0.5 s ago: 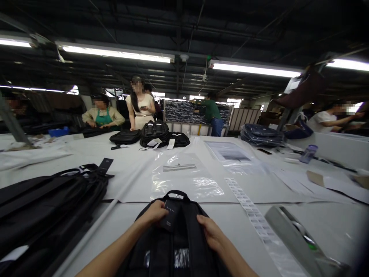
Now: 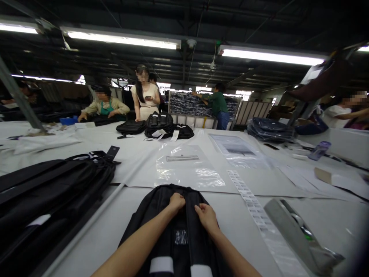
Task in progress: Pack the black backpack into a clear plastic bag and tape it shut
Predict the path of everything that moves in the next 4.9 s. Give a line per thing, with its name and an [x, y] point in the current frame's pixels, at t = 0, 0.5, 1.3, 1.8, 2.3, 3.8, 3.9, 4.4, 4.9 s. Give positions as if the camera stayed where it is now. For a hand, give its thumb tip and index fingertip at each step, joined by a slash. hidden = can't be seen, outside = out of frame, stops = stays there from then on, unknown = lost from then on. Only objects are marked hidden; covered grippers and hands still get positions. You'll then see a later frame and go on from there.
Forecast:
black backpack: [172, 237] [172, 246] [176, 255] [177, 234] hidden [179, 229] [180, 229] [178, 229] [178, 225]
black hang tag: hidden hidden hidden hidden hidden [179, 193] [179, 191] [186, 205] [187, 203]
left hand: [189, 198]/[187, 200] [180, 204]/[179, 198] outside outside unknown
right hand: [196, 204]/[197, 204] [191, 218]/[194, 208] [187, 225]/[197, 207] outside unknown

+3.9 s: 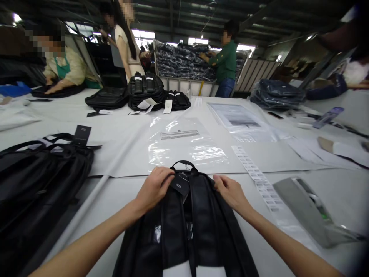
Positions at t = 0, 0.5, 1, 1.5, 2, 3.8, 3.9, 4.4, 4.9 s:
black backpack: [186, 231] [183, 230] [183, 228] [185, 228] [187, 240] [179, 175] stops
black hang tag: [181, 185] [189, 197] [191, 196] hidden hidden hidden hidden hidden hidden
left hand: [173, 176]/[175, 171] [188, 191]/[187, 178] [191, 183]/[193, 175] [189, 185]/[190, 180] [202, 234]/[203, 208] [169, 161]/[169, 152] [169, 159]/[169, 150] [171, 154]/[170, 159] [175, 144]/[169, 149]
right hand: [211, 177]/[210, 181] [207, 194]/[201, 192] [210, 191]/[203, 187] [200, 198]/[201, 200] [203, 201]/[208, 193] [211, 163]/[209, 161] [207, 161]/[206, 160] [205, 151]/[206, 156] [194, 158]/[197, 148]

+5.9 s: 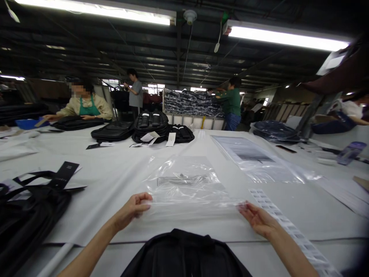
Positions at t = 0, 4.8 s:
clear plastic bag: [187, 186] [205, 274]
left hand: [152, 207]/[150, 202] [243, 218]/[237, 209]

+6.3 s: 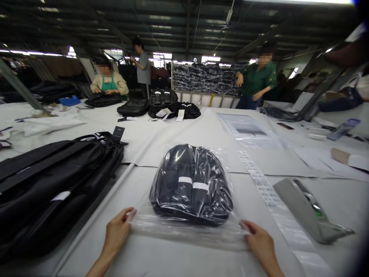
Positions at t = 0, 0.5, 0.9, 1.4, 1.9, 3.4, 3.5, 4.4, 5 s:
clear plastic bag: [190, 192] [190, 202] [196, 210] [197, 209] [197, 216] [197, 209] [197, 208] [194, 202] [194, 200]
left hand: [135, 207]/[134, 206] [122, 239]/[124, 228] [124, 265]/[131, 256] [143, 272]/[154, 262] [186, 239]/[199, 225] [187, 246]/[201, 248] [188, 246]/[201, 248] [190, 246]/[200, 245] [172, 252]/[177, 248]
right hand: [245, 220]/[244, 219] [259, 260]/[257, 255] [279, 263]/[278, 258] outside/[275, 274] [244, 251]/[235, 233] [228, 266]/[221, 262] [225, 272]/[218, 259] [219, 238]/[212, 236] [221, 236]/[214, 229]

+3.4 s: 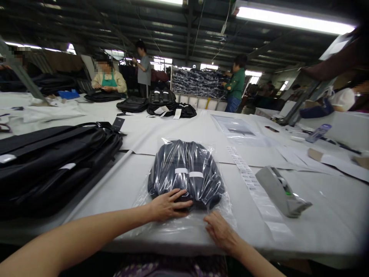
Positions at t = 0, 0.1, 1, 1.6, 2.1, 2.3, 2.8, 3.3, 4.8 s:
clear plastic bag: [186, 186] [186, 186] [184, 179] [184, 178] [186, 174] [187, 173] stops
left hand: [176, 216]/[188, 216] [176, 216]/[188, 216] [178, 214]/[187, 213] [163, 218]/[167, 216] [168, 192]/[168, 201] [170, 185]/[168, 196] [171, 184]/[168, 191] [180, 190]/[180, 191] unknown
right hand: [209, 228]/[204, 225] [206, 233]/[202, 223] [203, 206]/[197, 204] [205, 205]/[200, 199] [206, 196]/[201, 197] [205, 188]/[201, 195] [202, 187]/[202, 195] [201, 186]/[202, 195] [227, 207]/[223, 203]

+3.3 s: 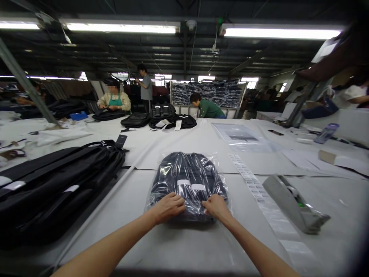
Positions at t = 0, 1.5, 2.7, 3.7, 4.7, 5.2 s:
strip of clear tape: hidden hidden hidden [314, 207] [350, 255] [208, 195]
right hand: [204, 201]/[206, 211] [233, 225]/[229, 221] [212, 214]/[205, 204] [307, 199]/[313, 205] [332, 236]/[336, 245] [212, 199]/[211, 201]

